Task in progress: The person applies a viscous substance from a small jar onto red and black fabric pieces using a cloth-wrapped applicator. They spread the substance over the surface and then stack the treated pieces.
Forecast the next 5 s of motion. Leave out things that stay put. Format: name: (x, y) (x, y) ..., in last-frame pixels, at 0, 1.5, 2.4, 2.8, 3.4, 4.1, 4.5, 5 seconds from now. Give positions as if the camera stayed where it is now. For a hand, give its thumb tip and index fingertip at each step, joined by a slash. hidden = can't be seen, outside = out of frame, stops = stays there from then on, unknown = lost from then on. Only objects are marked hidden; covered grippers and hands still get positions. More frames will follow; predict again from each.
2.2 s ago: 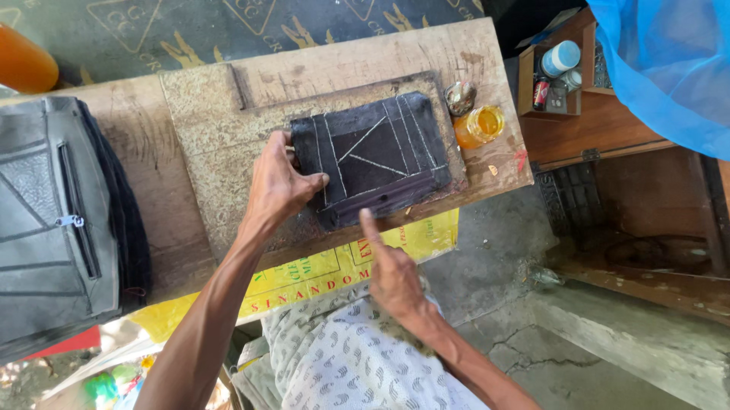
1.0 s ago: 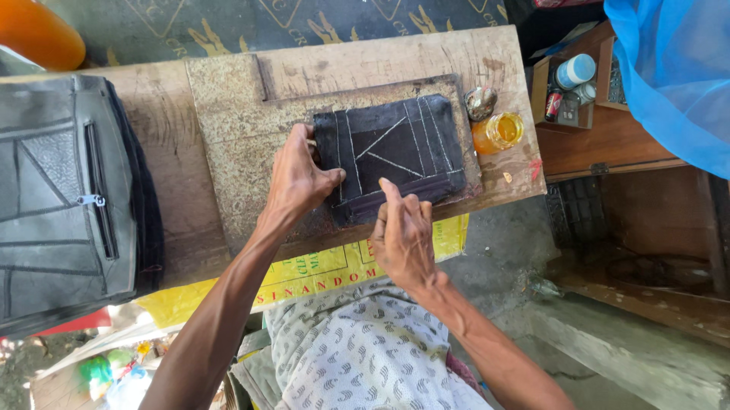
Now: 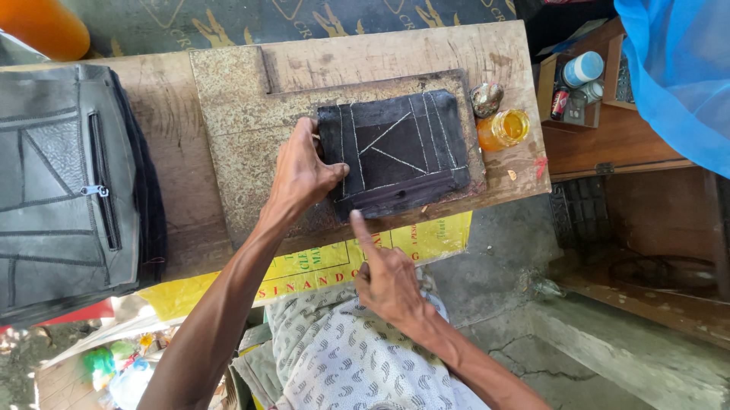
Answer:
right hand: (366, 269)/(362, 210) (410, 258)/(401, 217) (523, 151)/(522, 132) (505, 186)/(489, 178) (455, 244)/(462, 183) (423, 259)/(408, 208) (403, 255)/(387, 211) (404, 254)/(382, 219)

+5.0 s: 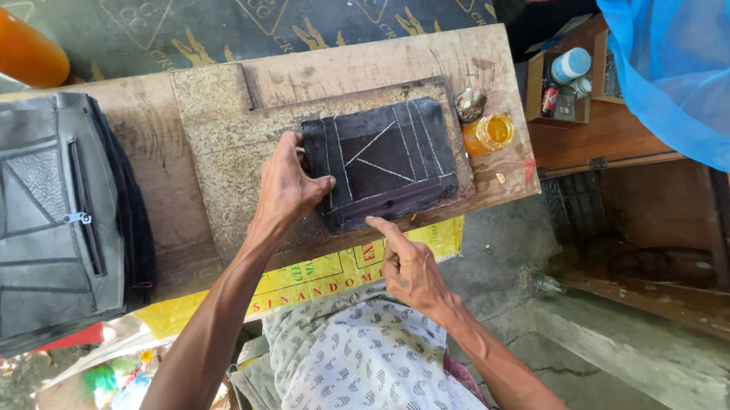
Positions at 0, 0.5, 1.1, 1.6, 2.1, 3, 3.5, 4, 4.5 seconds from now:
black patchwork leather panel with white stitching: (380, 163) (379, 166) (377, 171) (370, 157) outside outside stops
black patchwork leather panel with zipper: (40, 211) (40, 211) (40, 211) (40, 211) (40, 211) (40, 211) (40, 211) (62, 187) (69, 189)
stack of black leather panels: (57, 220) (57, 220) (57, 220) (57, 220) (57, 220) (57, 220) (57, 220) (28, 205) (42, 205)
left hand: (332, 181)/(302, 146) (332, 182)/(302, 143) (341, 162)/(314, 125) (340, 126)/(355, 103) outside (420, 65)/(407, 28) (21, 184)/outside outside outside
right hand: (393, 263)/(369, 228) (386, 263)/(363, 236) (402, 267)/(373, 223) (478, 204)/(465, 198) (520, 149)/(563, 115) (508, 174)/(553, 132) (506, 158)/(550, 128) (478, 143)/(519, 101) (488, 150)/(535, 117)

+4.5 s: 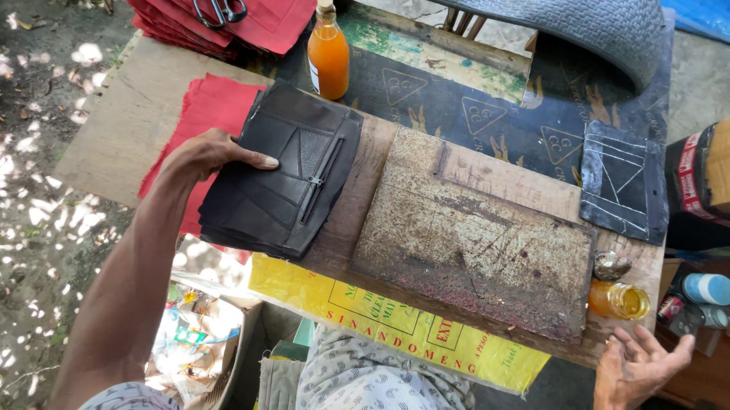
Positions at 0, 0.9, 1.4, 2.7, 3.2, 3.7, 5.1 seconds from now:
black patchwork leather panel with zipper: (282, 169) (318, 195) (331, 196) (493, 248) (484, 254) (494, 254) (544, 275)
stack of black leather panels: (282, 173) (316, 197) (328, 199) (324, 195) stops
left hand: (267, 166)/(242, 164) (299, 183)/(291, 168) (310, 185)/(291, 168) (446, 256)/(477, 250) (477, 245)/(455, 210) (485, 246)/(478, 206) (517, 283)/(537, 246)
right hand: (617, 342)/(686, 343) (614, 345)/(679, 341) (613, 347)/(678, 339) (621, 352)/(684, 342) (641, 359)/(686, 337) (631, 353)/(620, 323) (533, 388)/(573, 345)

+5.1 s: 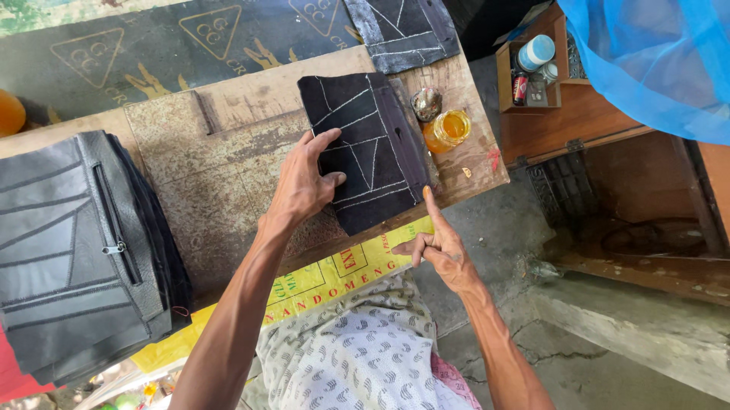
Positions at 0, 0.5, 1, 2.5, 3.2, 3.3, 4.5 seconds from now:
black patchwork leather panel with zipper: (365, 151) (364, 152) (364, 150) (362, 153) (365, 155) (365, 155) (346, 180)
left hand: (341, 181)/(334, 132) (341, 181)/(336, 131) (340, 181)/(335, 132) (338, 184)/(333, 134) (340, 184)/(336, 133) (341, 183)/(337, 134) (304, 213)/(291, 177)
right hand: (419, 252)/(427, 192) (401, 253)/(393, 203) (391, 253)/(379, 208) (436, 244)/(429, 192) (384, 269)/(351, 221) (384, 267)/(348, 223) (472, 155)/(449, 132)

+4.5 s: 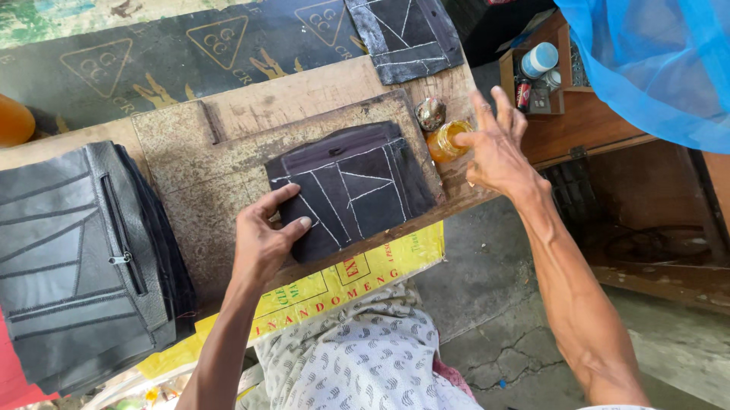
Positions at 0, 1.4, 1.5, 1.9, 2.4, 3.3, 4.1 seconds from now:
black patchwork leather panel with zipper: (351, 190) (365, 186) (364, 187) (367, 187) (363, 187) (358, 189) (357, 188)
left hand: (309, 223)/(297, 186) (306, 209)/(301, 182) (306, 210)/(301, 181) (308, 211)/(302, 182) (305, 211)/(299, 182) (300, 210)/(295, 183) (297, 210)/(293, 182)
right hand: (477, 165)/(455, 142) (427, 263)/(431, 203) (418, 266)/(423, 207) (360, 293)/(333, 248) (431, 255)/(427, 197) (397, 259)/(375, 225) (352, 284)/(310, 248)

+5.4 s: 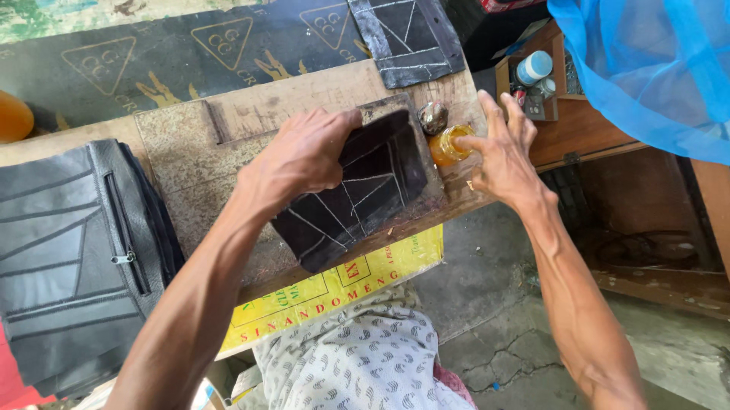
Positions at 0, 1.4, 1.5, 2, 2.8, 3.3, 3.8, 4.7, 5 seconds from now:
black patchwork leather panel with zipper: (351, 191) (357, 161) (357, 161) (358, 162) (355, 163) stops
left hand: (324, 164)/(342, 144) (333, 180)/(308, 157) (333, 179)/(308, 155) (334, 179)/(303, 163) (332, 178)/(306, 158) (331, 179)/(305, 157) (331, 179)/(305, 159) (325, 156)/(299, 131) (318, 138)/(315, 114)
right hand: (479, 182)/(457, 147) (387, 281)/(380, 231) (364, 288)/(350, 246) (382, 274)/(370, 228) (373, 277)/(338, 235) (379, 283)/(339, 243) (430, 257)/(414, 201) (379, 282)/(333, 242) (424, 240)/(411, 211)

